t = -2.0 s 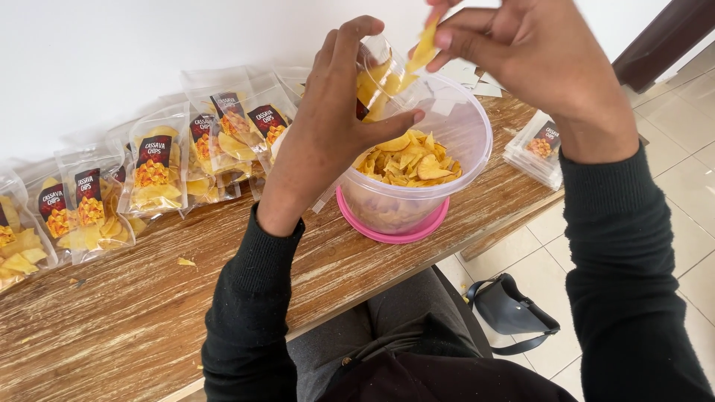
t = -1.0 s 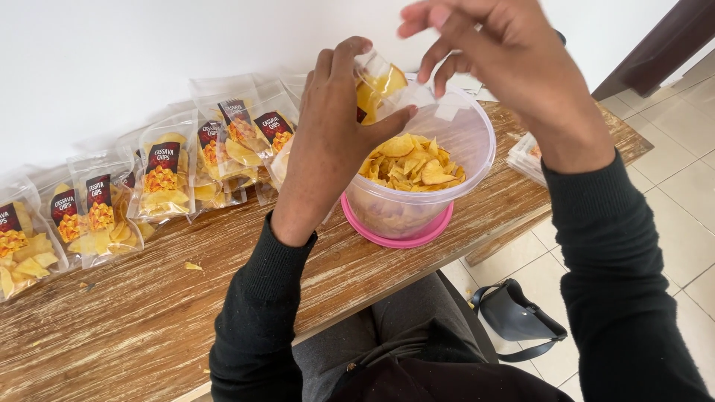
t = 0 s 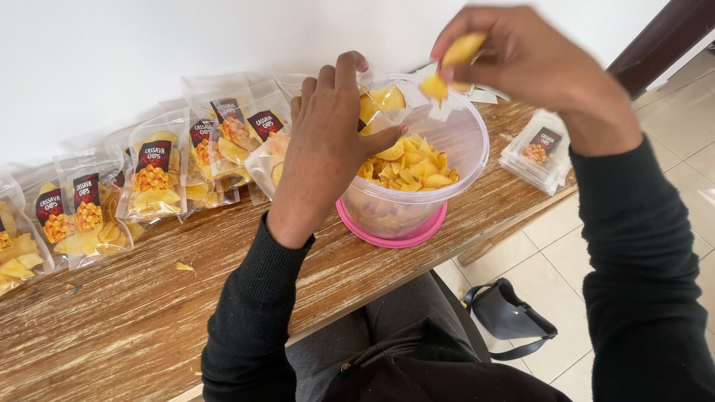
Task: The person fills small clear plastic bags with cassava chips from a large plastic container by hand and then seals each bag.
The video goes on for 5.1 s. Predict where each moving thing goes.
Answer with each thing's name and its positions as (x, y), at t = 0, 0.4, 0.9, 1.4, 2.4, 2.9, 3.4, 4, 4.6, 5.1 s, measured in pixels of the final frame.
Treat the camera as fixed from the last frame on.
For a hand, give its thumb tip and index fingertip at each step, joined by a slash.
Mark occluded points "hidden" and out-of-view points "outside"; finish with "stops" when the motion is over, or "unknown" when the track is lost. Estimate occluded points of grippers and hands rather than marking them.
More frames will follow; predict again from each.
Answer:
clear cassava chip bag: (360, 121) (378, 112) (376, 114) (375, 107) (376, 114) (388, 117) (354, 107) (303, 262) (298, 274) (316, 275)
round cassava chips: (456, 58) (439, 54) (422, 52) (397, 79) hidden hidden hidden hidden hidden hidden
left hand: (401, 133)/(365, 75) (417, 132)/(388, 60) (425, 122)/(385, 47) (424, 115)/(383, 51) (421, 138)/(400, 63) (426, 135)/(404, 49) (398, 122)/(353, 37) (322, 270)/(296, 255) (290, 295)/(286, 295) (291, 286)/(298, 295)
right hand: (444, 73)/(435, 62) (417, 71)/(412, 36) (425, 53)/(427, 23) (418, 73)/(396, 53) (405, 99)/(405, 94) (437, 110)/(404, 96) (503, 72)/(448, 68) (337, 273)/(334, 272) (359, 249)/(294, 254) (349, 262)/(320, 259)

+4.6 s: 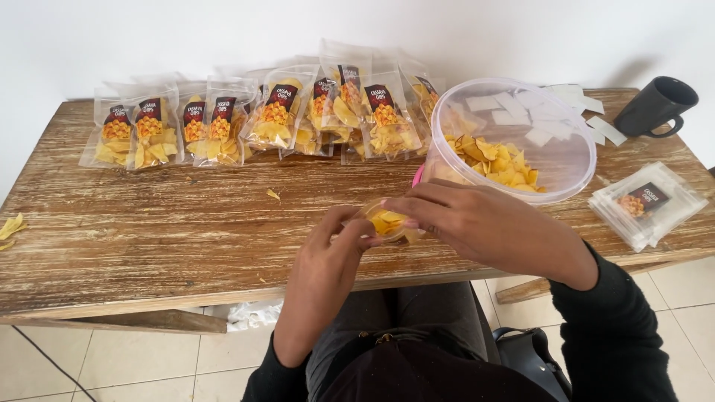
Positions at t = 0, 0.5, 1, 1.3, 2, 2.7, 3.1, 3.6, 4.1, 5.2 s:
clear cassava chip bag: (383, 222) (393, 229) (392, 241) (382, 242) (373, 228) (374, 228) (362, 233) (336, 233) (319, 221) (305, 78)
left hand: (370, 237)/(368, 235) (374, 229)/(379, 238) (373, 234)/(383, 246) (409, 255)/(380, 206) (363, 232)/(375, 227) (359, 223)/(373, 221) (344, 227)/(347, 218) (291, 230)/(299, 227) (271, 221)/(279, 231) (306, 77)/(296, 61)
right hand: (441, 221)/(387, 203) (429, 228)/(404, 217) (420, 244)/(424, 238) (424, 234)/(419, 237) (389, 233)/(397, 230) (399, 214)/(393, 221) (376, 216)/(373, 223) (361, 208)/(351, 218) (337, 215)/(335, 215) (378, 120)/(369, 87)

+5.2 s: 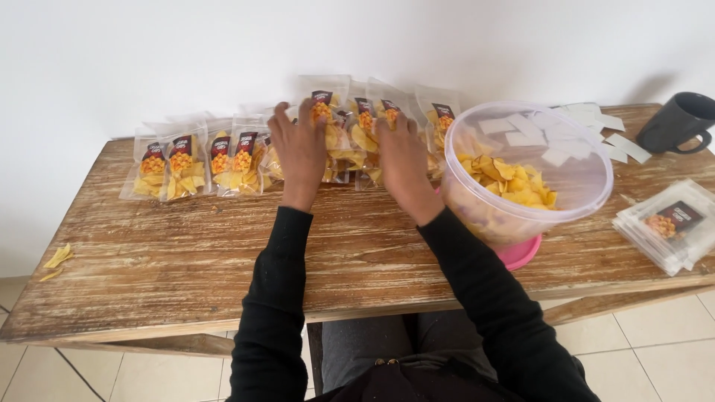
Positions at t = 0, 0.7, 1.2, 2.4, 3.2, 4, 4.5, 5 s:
clear cassava chip bag: hidden hidden (669, 224) (509, 224) (512, 228) (520, 223) (551, 265) (544, 254)
stack of empty plastic bags: (668, 223) (668, 223) (670, 229) (523, 229) (545, 236) stops
left hand: (321, 117)/(311, 102) (638, 257)/(692, 231) (660, 234)/(641, 204) (450, 266)/(465, 244) (465, 265)/(478, 248) (509, 245)/(495, 210) (514, 280)/(491, 228) (506, 298)/(537, 266)
right hand: (390, 152)/(380, 123) outside (672, 228)/(684, 253) (509, 226)/(552, 196) (527, 260)/(535, 259) (500, 338)/(485, 301) (601, 270)/(598, 259) (533, 290)/(536, 272)

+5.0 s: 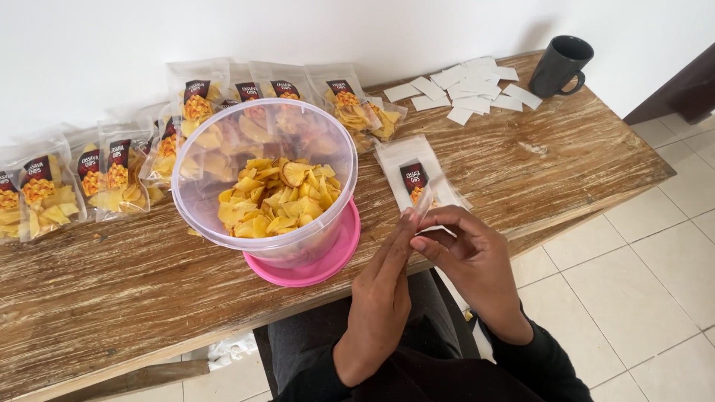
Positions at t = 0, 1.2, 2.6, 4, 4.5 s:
clear cassava chip bag: (422, 207) (384, 215) (375, 211) (195, 70) (200, 73)
left hand: (397, 257)/(415, 220) (413, 262)/(411, 237) (422, 238)/(403, 248) (220, 94)/(177, 47) (239, 104)/(200, 48)
right hand: (416, 244)/(417, 226) (407, 255)/(412, 227) (419, 299)/(404, 209) (274, 235)/(216, 214) (250, 210)/(258, 200)

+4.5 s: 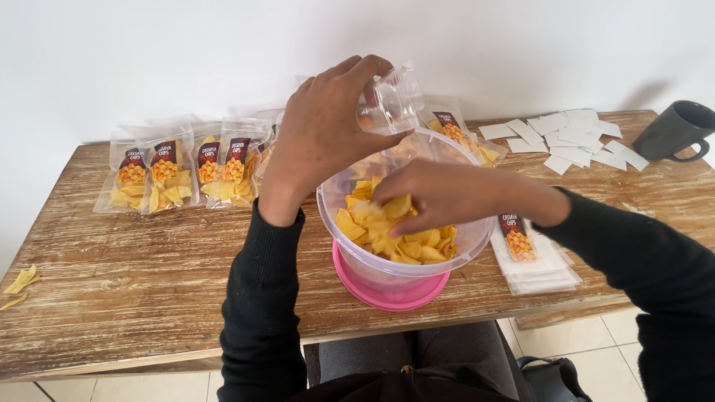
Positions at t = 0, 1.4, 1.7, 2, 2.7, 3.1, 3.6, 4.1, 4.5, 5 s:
clear cassava chip bag: (382, 103) (393, 153) (401, 162) (374, 143) (357, 134) (374, 140) (376, 141) (380, 143) (378, 142) (371, 155)
large clear plastic container: (404, 210) (404, 210) (404, 210) (404, 210) (404, 210) (404, 210) (404, 210) (419, 224) stops
handful of cassava chips: (391, 209) (446, 149) (451, 152) hidden hidden hidden hidden hidden hidden hidden
handful of cassava chips: hidden hidden hidden hidden hidden hidden hidden hidden (447, 198) (441, 99)
left hand: (407, 136)/(390, 81) (433, 197)/(400, 122) (454, 207)/(417, 145) (422, 181)/(370, 112) (405, 171)/(349, 106) (419, 184)/(367, 115) (416, 182)/(369, 117) (414, 188)/(372, 109) (415, 185)/(374, 107) (441, 159)/(388, 100)
right hand: (387, 236)/(391, 227) (431, 146)/(436, 142) (456, 166)/(407, 155) (457, 157)/(439, 155) (419, 239)/(361, 200) (419, 254)/(384, 208) (440, 263)/(403, 222) (435, 285)/(411, 243) (426, 215)/(420, 217) (438, 79)/(426, 64)

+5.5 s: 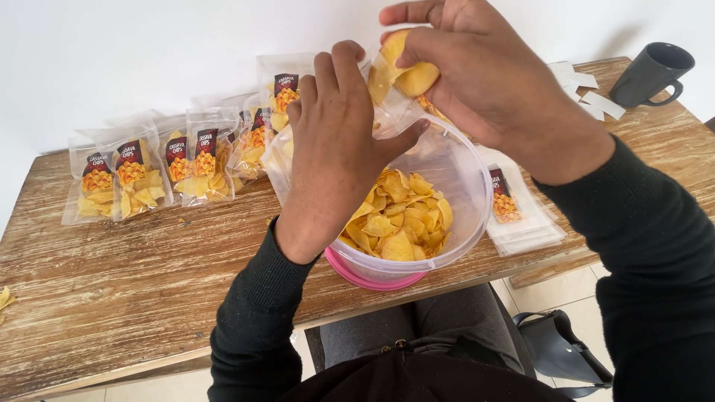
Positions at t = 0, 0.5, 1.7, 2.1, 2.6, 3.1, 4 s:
clear cassava chip bag: (349, 128) (330, 125) (312, 116) (311, 119) (303, 128) (308, 150) (325, 144)
handful of cassava chips: (402, 67) (399, 87) hidden hidden hidden hidden hidden
handful of cassava chips: hidden hidden hidden hidden (445, 127) (433, 89) (402, 108)
left hand: (424, 129)/(364, 66) (421, 128)/(351, 36) (351, 69)/(352, 19) (394, 129)/(342, 21) (379, 149)/(321, 55) (382, 169)/(342, 72) (416, 155)/(361, 87)
right hand: (403, 60)/(382, 19) (410, 34)/outside (406, 262)/(341, 228) (400, 259)/(348, 238) (458, 129)/(436, 116) (423, 96)/(432, 95) (392, 106)/(390, 70)

